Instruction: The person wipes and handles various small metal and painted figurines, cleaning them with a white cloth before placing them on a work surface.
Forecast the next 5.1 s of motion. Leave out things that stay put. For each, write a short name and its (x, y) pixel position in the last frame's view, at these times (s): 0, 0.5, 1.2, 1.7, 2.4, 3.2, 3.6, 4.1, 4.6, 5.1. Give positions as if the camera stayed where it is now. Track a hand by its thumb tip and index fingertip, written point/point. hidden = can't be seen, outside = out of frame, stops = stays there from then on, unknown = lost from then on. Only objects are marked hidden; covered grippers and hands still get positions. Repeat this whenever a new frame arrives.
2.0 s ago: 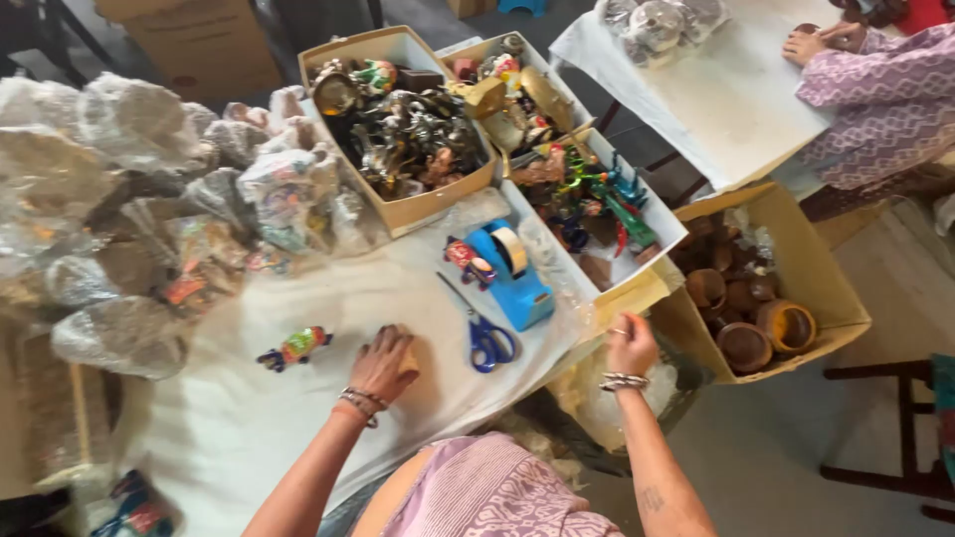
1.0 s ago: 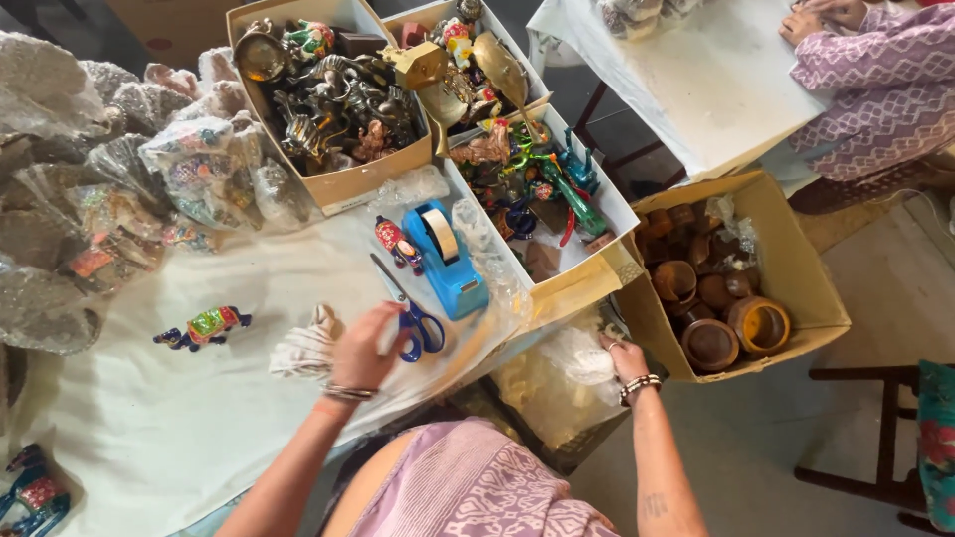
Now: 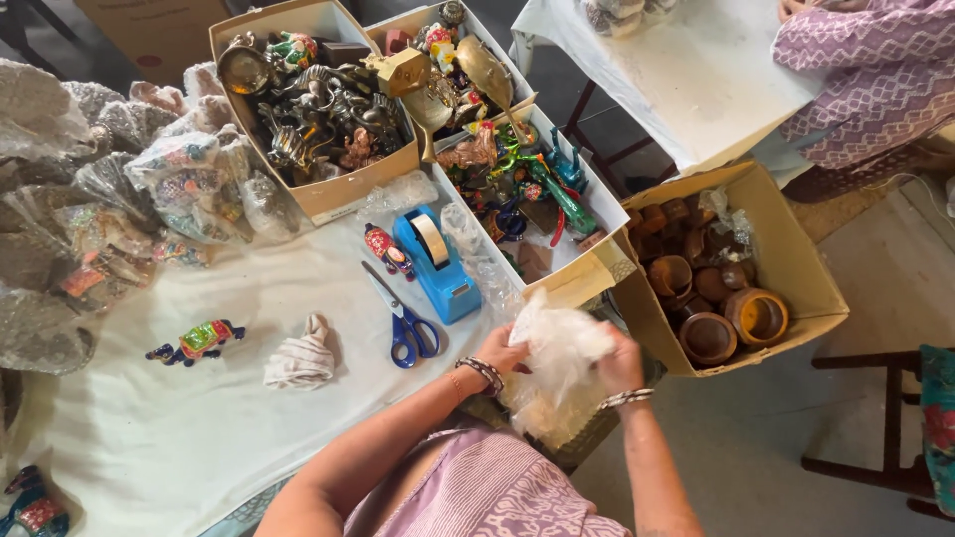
clear bubble wrap sheet: (555, 351) (528, 322) (515, 328) (334, 314) (252, 383) (84, 405) (157, 430) (173, 399) (138, 419) (28, 475)
left hand: (533, 342)/(539, 327) (513, 313)/(522, 313) (478, 324)/(481, 322) (300, 303)/(315, 290) (231, 396)/(240, 381) (162, 384)/(157, 361) (135, 404)/(96, 385) (90, 384)/(94, 386) (77, 409)/(89, 392) (10, 442)/outside
right hand: (587, 335)/(579, 324) (640, 327)/(642, 333) (554, 306)/(552, 300) (533, 312)/(541, 314) (292, 345)/(292, 337) (170, 415)/(157, 369) (223, 381)/(192, 359) (265, 325)/(264, 317) (211, 341)/(211, 330) (105, 401)/(105, 388)

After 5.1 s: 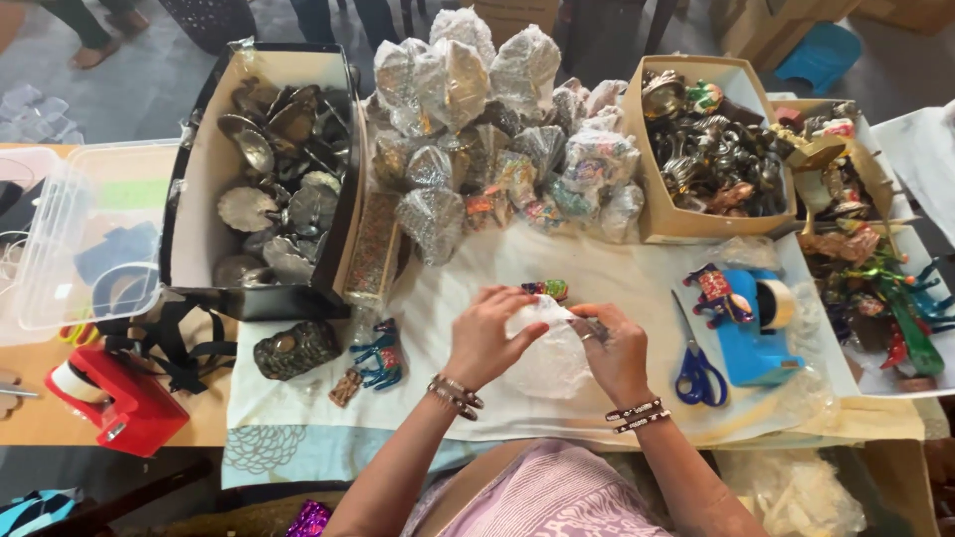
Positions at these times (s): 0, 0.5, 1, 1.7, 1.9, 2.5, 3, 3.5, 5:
green and blue painted elephant figurine: (548, 289) (548, 289) (548, 289) (548, 289) (548, 289) (548, 289) (578, 281) (644, 278) (651, 278)
clear bubble wrap sheet: (546, 351) (512, 353) (510, 360) (516, 367) (516, 368) (512, 371) (511, 363) (511, 363) (543, 346)
crumpled white cloth: hidden hidden hidden (631, 332) (683, 326) stops
left hand: (538, 320)/(530, 297) (466, 277)/(467, 285) (461, 296)/(440, 277) (518, 391)/(504, 350) (518, 390)/(505, 351) (517, 388)/(507, 350) (516, 388)/(506, 351) (514, 388)/(505, 350) (535, 340)/(518, 298)
right hand: (575, 321)/(579, 311) (595, 328)/(595, 330) (567, 331)/(572, 315) (620, 331)/(623, 319) (619, 319)/(634, 294) (602, 315)/(598, 306) (577, 292)/(585, 271) (638, 295)/(664, 264) (589, 388)/(584, 380)

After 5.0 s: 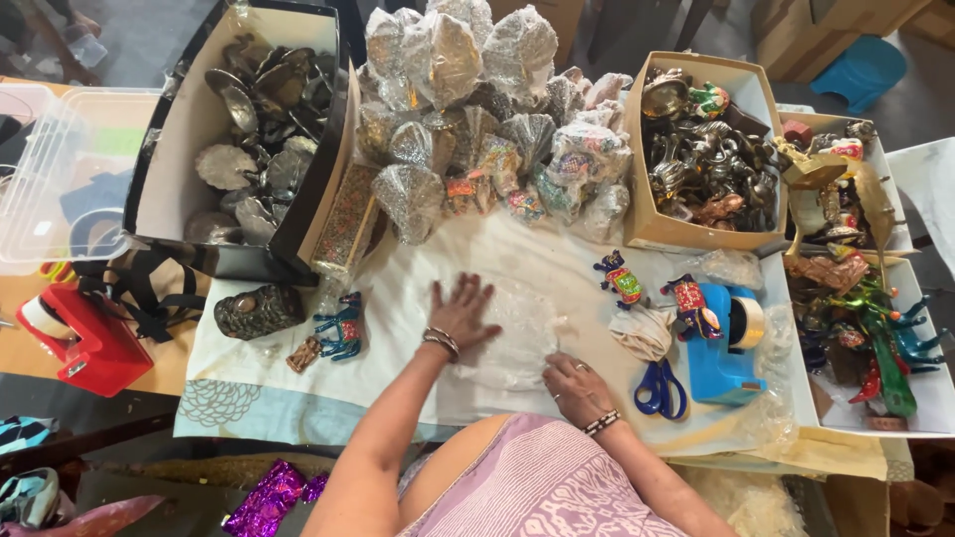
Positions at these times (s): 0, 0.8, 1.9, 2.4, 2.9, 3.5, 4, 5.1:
green and blue painted elephant figurine: (619, 279) (619, 279) (619, 279) (619, 279) (619, 279) (619, 279) (619, 279) (505, 315)
clear bubble wrap sheet: (507, 336) (521, 315) (515, 308) (512, 300) (503, 296) (496, 309) (508, 301) (494, 309)
left hand: (501, 329)/(491, 285) (522, 356)/(524, 355) (494, 353)/(514, 333) (497, 382)/(504, 355) (488, 343)/(457, 338) (437, 354)/(426, 332) (513, 366)/(513, 328) (493, 333)/(470, 296)
right hand: (548, 383)/(545, 374) (543, 335)/(538, 319) (537, 347)/(543, 308) (530, 350)/(530, 315) (531, 350)/(531, 316) (531, 351)/(530, 318) (550, 337)/(551, 308) (520, 346)/(503, 325)

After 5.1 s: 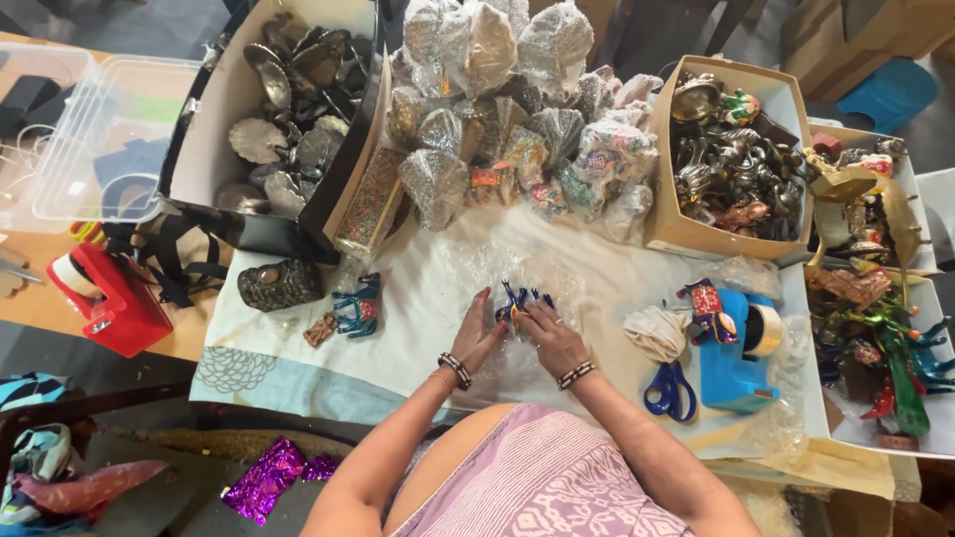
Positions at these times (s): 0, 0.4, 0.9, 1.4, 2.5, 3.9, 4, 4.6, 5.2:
clear bubble wrap sheet: (507, 298) (505, 307) (512, 284) (521, 285) (528, 300) (522, 301) (526, 307) (513, 306) (516, 293)
left hand: (505, 322)/(484, 285) (502, 382)/(509, 363) (518, 300)/(512, 295) (519, 284)/(516, 271) (524, 334)/(523, 322) (519, 337)/(525, 308) (507, 339)/(520, 284) (472, 313)/(457, 348) (481, 260)/(477, 257)
right hand: (531, 337)/(516, 315) (527, 329)/(525, 308) (532, 313)/(534, 305) (530, 331)/(530, 304) (537, 324)/(530, 309) (538, 327)/(527, 299) (537, 328)/(525, 300) (538, 326)/(526, 301) (529, 327)/(535, 298)

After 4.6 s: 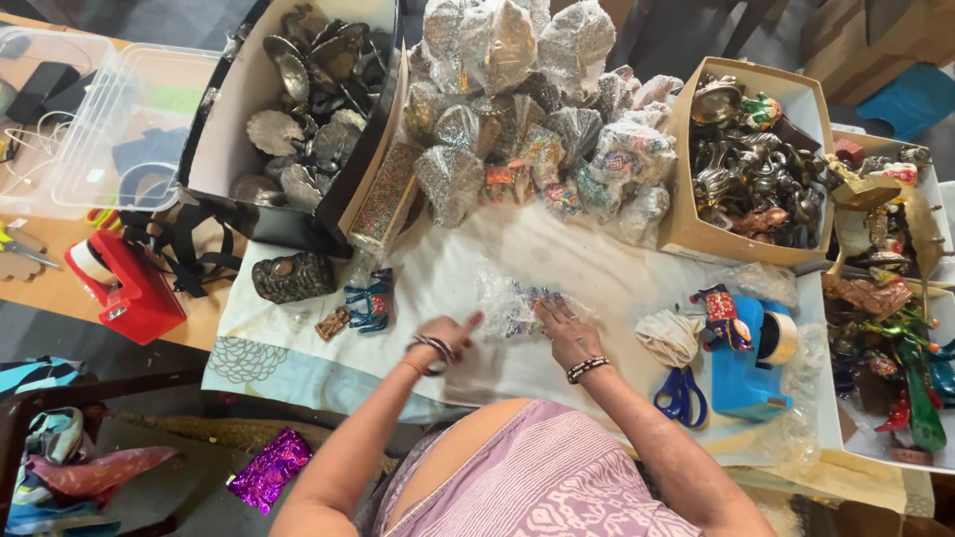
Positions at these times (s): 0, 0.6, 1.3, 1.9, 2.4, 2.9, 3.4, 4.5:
green and blue painted elephant figurine: (525, 312) (531, 306) (544, 306) (533, 306) (537, 307) (545, 310) (557, 309) (544, 305)
clear bubble wrap sheet: (522, 309) (526, 296) (545, 301) (548, 300) (553, 311) (551, 306) (558, 307) (544, 304)
left hand: (481, 315)/(465, 349) (491, 262)/(487, 259) (535, 287)/(529, 288) (541, 332)/(544, 301) (544, 329)/(547, 301) (531, 336)/(536, 316) (548, 306)/(550, 302) (534, 314)/(519, 277)
right hand: (547, 330)/(536, 304) (538, 330)/(545, 301) (542, 330)/(547, 301) (558, 328)/(554, 309) (559, 286)/(580, 262) (549, 340)/(541, 317) (550, 341)/(541, 320) (549, 349)/(544, 328)

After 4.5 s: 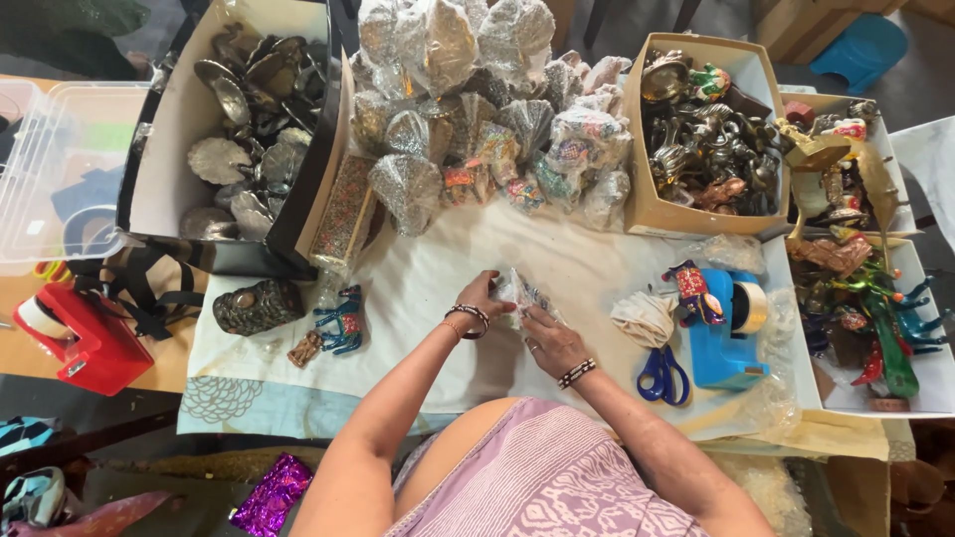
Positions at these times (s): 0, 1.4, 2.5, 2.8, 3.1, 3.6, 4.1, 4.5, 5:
left hand: (513, 306)/(494, 271) (519, 309)/(509, 304) (519, 319)/(512, 313) (516, 317)/(517, 312) (515, 317)/(511, 312) (516, 318)/(507, 309) (518, 318)/(512, 311) stops
right hand: (530, 341)/(523, 320) (533, 314)/(531, 296) (530, 322)/(526, 313) (525, 339)/(518, 314) (527, 336)/(518, 313) (787, 343)/(788, 348) (778, 343)/(772, 348) (777, 398)/(771, 400) (754, 394)/(746, 397)

